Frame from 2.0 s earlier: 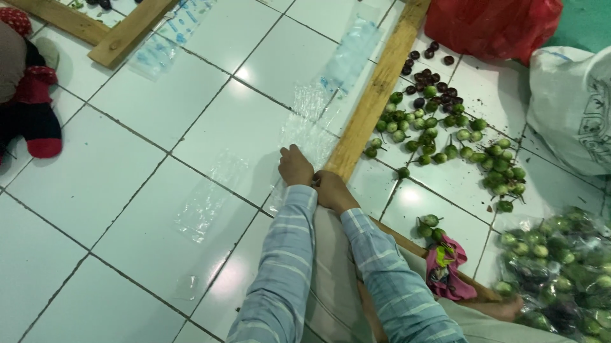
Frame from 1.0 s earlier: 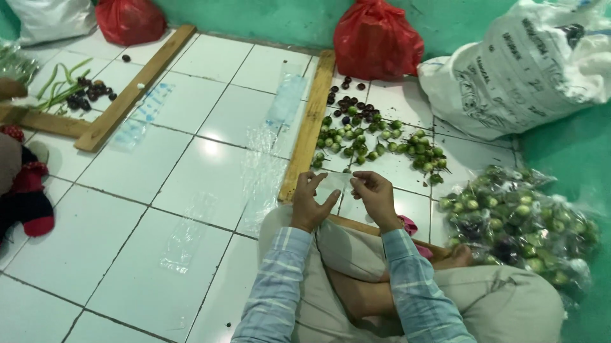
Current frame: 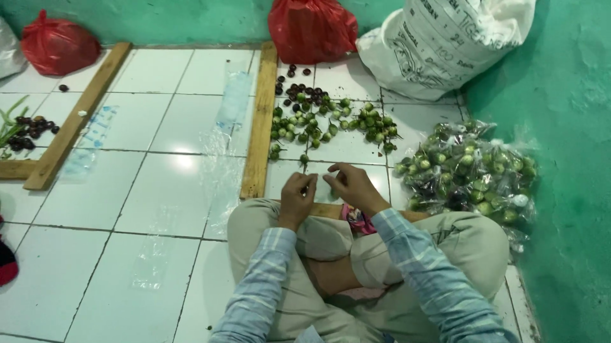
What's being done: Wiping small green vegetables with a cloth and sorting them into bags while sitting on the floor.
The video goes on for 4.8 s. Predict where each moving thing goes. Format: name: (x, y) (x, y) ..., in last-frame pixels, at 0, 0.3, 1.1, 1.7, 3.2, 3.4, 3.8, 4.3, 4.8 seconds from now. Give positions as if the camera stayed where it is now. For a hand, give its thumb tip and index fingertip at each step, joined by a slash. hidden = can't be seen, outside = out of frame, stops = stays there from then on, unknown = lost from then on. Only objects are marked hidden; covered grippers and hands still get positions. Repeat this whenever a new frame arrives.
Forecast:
small clear plastic bag: (320, 181) (323, 158) (339, 148) (340, 158) (336, 158) (333, 160) (335, 161) (334, 155) (327, 161)
small round green eggplant: (346, 190) (346, 190) (344, 180) (344, 151) hidden hidden hidden hidden hidden
small round green eggplant: (334, 192) (334, 192) (334, 192) (334, 192) (337, 194) (347, 170) (338, 159) (333, 160) (331, 159)
left hand: (315, 177)/(317, 177) (312, 149)/(315, 150) (325, 148)/(328, 147) (333, 153)/(338, 156) (327, 148)/(330, 147) (323, 147)/(326, 146) (331, 148)/(333, 147) (326, 143)/(328, 143) (321, 148)/(323, 147)
right hand: (328, 179)/(328, 173) (356, 177)/(356, 172) (343, 186)/(347, 179) (338, 156)/(342, 145) (336, 200)/(339, 192) (344, 177)/(343, 170) (333, 165)/(337, 152) (344, 150)/(340, 143) (338, 179)/(330, 165)

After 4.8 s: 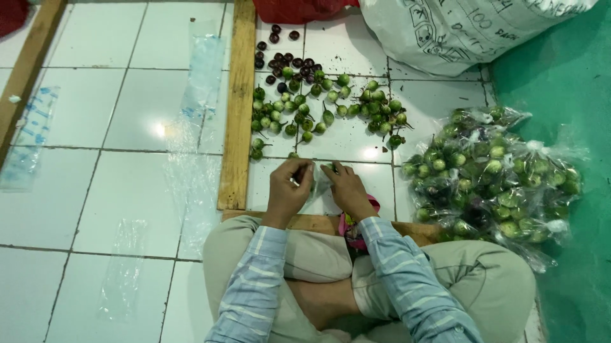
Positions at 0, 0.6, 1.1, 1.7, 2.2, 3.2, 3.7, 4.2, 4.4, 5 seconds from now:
small clear plastic bag: (320, 183) (322, 179) (327, 187) (318, 198) (338, 196) (340, 217) (335, 218) (364, 213) (361, 240) (352, 200)
small round green eggplant: (334, 168) (341, 155) (329, 176) hidden hidden hidden hidden hidden hidden hidden
left hand: (312, 167)/(315, 165) (314, 163)/(316, 163) (325, 170)/(326, 168) (315, 167)/(318, 159) (324, 196)/(333, 169) (340, 220)/(339, 221) (326, 216)/(328, 214) (349, 204)/(352, 205) (345, 228)/(347, 229) (348, 193)/(352, 186)
right hand: (334, 185)/(325, 168) (342, 165)/(339, 153) (331, 182)/(334, 166) (334, 201)/(332, 191) (346, 202)/(344, 206) (354, 225)/(350, 215) (346, 199)/(348, 217) (351, 201)/(349, 206) (344, 226)/(338, 225) (354, 187)/(352, 183)

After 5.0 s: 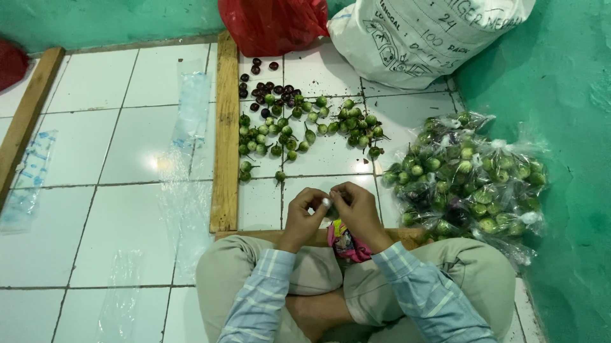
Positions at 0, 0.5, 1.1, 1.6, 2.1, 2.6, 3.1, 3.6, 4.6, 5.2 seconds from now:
small clear plastic bag: (330, 209) (325, 204) (326, 201) (324, 209) (325, 209) (363, 186) (481, 172) (480, 176) hidden hidden
pink cloth: (347, 242) (347, 242) (347, 242) (347, 242) (347, 242) (347, 242) (347, 242) (347, 242) (349, 226) (343, 227)
left hand: (326, 202)/(329, 195) (319, 200)/(321, 193) (324, 196)/(324, 192) (322, 196)/(323, 202) (323, 194)/(322, 202) (353, 185)/(354, 178) (463, 185)/(454, 165) (445, 192)/(441, 179) (320, 228)/(317, 220) (330, 227)/(331, 217)
right hand: (330, 196)/(329, 192) (326, 207)/(320, 186) (331, 198)/(332, 182) (327, 201)/(327, 196) (328, 201)/(325, 194) (363, 197)/(367, 167) (481, 183)/(505, 175) (483, 179)/(500, 177) (334, 238)/(340, 210) (329, 213)/(327, 205)

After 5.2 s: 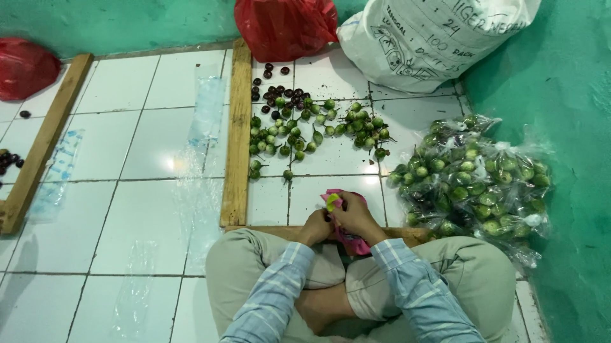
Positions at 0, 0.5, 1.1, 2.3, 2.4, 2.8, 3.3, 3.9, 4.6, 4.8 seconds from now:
pink cloth: (345, 222) (343, 216) (328, 220) (334, 190) (335, 188) (348, 162) (338, 200) (327, 199) (346, 181) (337, 196)
small round green eggplant: (284, 151) (284, 151) (284, 151) (288, 145) (288, 145) (331, 167) (329, 194) (332, 189) stops
left hand: (333, 223)/(334, 214) (325, 204)/(330, 201) (320, 198)/(320, 198) (283, 143)/(282, 143) (284, 140)/(285, 141) (324, 164)/(328, 165) (326, 194)/(329, 194) (327, 200)/(327, 198) (326, 186)/(327, 183) (331, 191)/(333, 186)
right hand: (330, 207)/(329, 200) (354, 194)/(351, 183) (317, 200)/(326, 207) (334, 184)/(335, 180) (335, 180)/(336, 177) (348, 159)/(345, 155) (342, 177)/(337, 198) (328, 187)/(324, 186) (353, 163)/(345, 179) (330, 174)/(326, 181)

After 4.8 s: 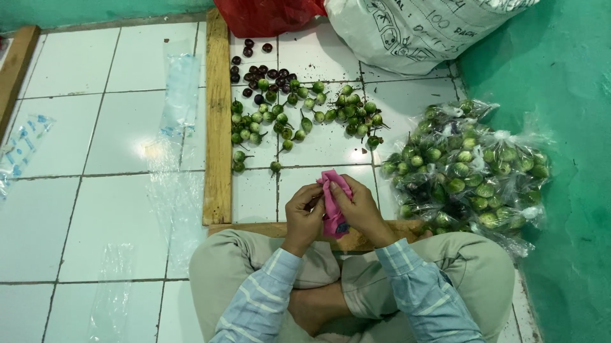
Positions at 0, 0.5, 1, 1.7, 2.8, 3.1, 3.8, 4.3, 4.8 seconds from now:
pink cloth: (334, 203) (335, 200) (328, 201) (346, 186) (332, 205) (335, 205) (329, 198) stops
left hand: (325, 193)/(328, 188) (320, 190)/(323, 188) (313, 195)/(316, 197) (327, 195)/(321, 185) (331, 200)/(327, 185) (328, 196)/(328, 190) (314, 190)/(318, 191) (311, 191)/(316, 183) (312, 193)/(315, 184)
right hand: (326, 178)/(321, 185) (335, 179)/(327, 189) (324, 194)/(319, 187) (346, 173)/(352, 156) (332, 181)/(326, 176) (335, 180)/(329, 198) (322, 193)/(320, 188) (332, 188)/(327, 179) (325, 204)/(322, 186)

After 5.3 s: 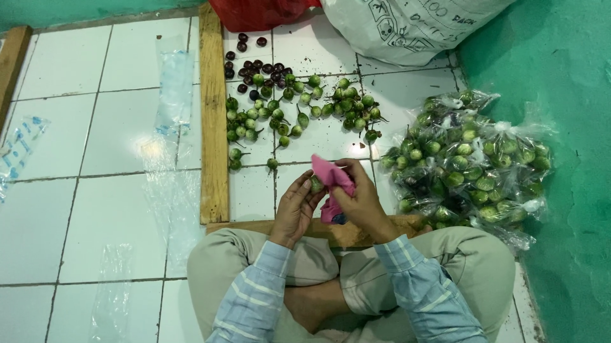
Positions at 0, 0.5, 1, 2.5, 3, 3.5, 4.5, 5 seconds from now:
left hand: (309, 182)/(313, 172) (329, 195)/(324, 179) (322, 189)/(323, 184) (309, 184)/(313, 178) (322, 192)/(318, 176) (327, 195)/(321, 179) (313, 187)/(311, 174) (311, 184)/(314, 173)
right hand: (336, 193)/(332, 167) (326, 180)/(319, 182) (330, 175)/(324, 196) (319, 185)/(314, 179) (327, 179)/(320, 183) (333, 170)/(326, 184) (322, 181)/(326, 156) (331, 176)/(334, 166)

